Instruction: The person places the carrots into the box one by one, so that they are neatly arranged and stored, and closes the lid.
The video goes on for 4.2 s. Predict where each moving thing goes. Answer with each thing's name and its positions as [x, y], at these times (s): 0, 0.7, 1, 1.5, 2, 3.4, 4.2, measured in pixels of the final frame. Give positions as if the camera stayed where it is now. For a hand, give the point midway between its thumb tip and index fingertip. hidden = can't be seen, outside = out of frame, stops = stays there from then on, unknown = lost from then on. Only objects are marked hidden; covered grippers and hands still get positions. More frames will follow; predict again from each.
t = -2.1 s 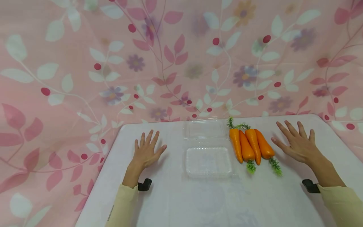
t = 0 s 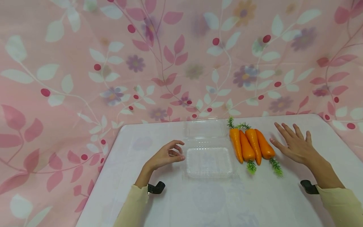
orange toy carrot: [265, 146] [265, 146] [265, 146] [265, 146] [265, 146] [276, 146] [277, 147]
right hand: [273, 133] [273, 133] [272, 134] [268, 139] [267, 145] [277, 148] [280, 146]

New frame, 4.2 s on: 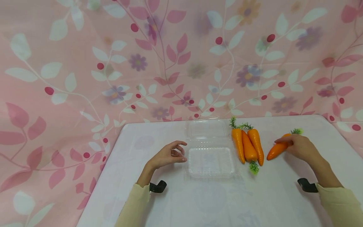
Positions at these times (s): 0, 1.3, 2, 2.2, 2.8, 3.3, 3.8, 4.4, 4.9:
orange toy carrot: [280, 148] [279, 147] [279, 147] [280, 146] [271, 138] [249, 138] [235, 142] [221, 151] [216, 160]
right hand: [283, 147] [285, 147] [282, 148] [284, 147] [274, 138] [250, 141] [235, 145] [220, 155] [215, 163]

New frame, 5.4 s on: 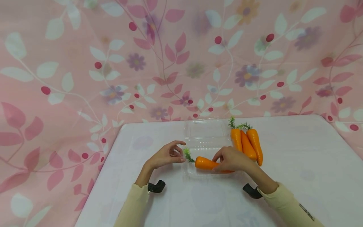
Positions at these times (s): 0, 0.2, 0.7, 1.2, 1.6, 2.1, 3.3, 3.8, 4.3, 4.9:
right hand: [211, 169] [211, 171] [211, 173] [212, 167] [221, 155] [237, 144] [257, 138] [257, 143] stops

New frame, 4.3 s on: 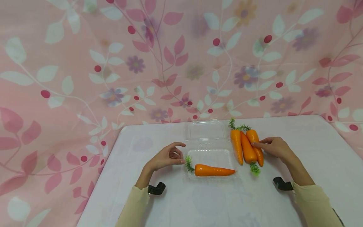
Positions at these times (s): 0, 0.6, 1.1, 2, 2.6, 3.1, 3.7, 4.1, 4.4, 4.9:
orange toy carrot: [256, 146] [258, 145] [259, 144] [265, 141] [261, 137] [261, 136] [252, 134] [242, 134] [234, 136] [222, 142]
right hand: [257, 146] [259, 144] [260, 142] [266, 138] [263, 135] [263, 136] [254, 133] [243, 134] [235, 136] [221, 141]

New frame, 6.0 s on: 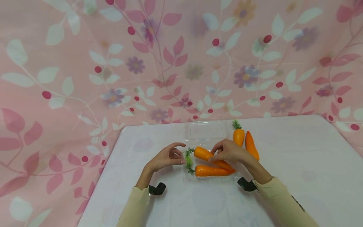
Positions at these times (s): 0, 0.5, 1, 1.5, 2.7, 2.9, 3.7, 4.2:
right hand: [210, 160] [209, 162] [210, 163] [214, 157] [212, 166] [213, 165] [216, 155] [227, 146]

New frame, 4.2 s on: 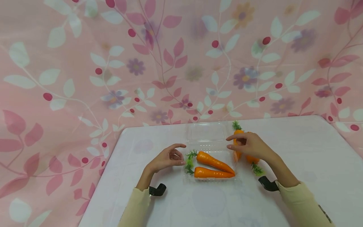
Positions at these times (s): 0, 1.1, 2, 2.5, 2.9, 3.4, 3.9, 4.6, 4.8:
orange toy carrot: [252, 158] [252, 158] [251, 149] [253, 148] [258, 148] [263, 148] [267, 146] [268, 147] [270, 148]
right hand: [227, 146] [247, 142] [250, 147] [253, 149] [257, 149] [261, 149] [266, 148] [269, 147] [270, 148]

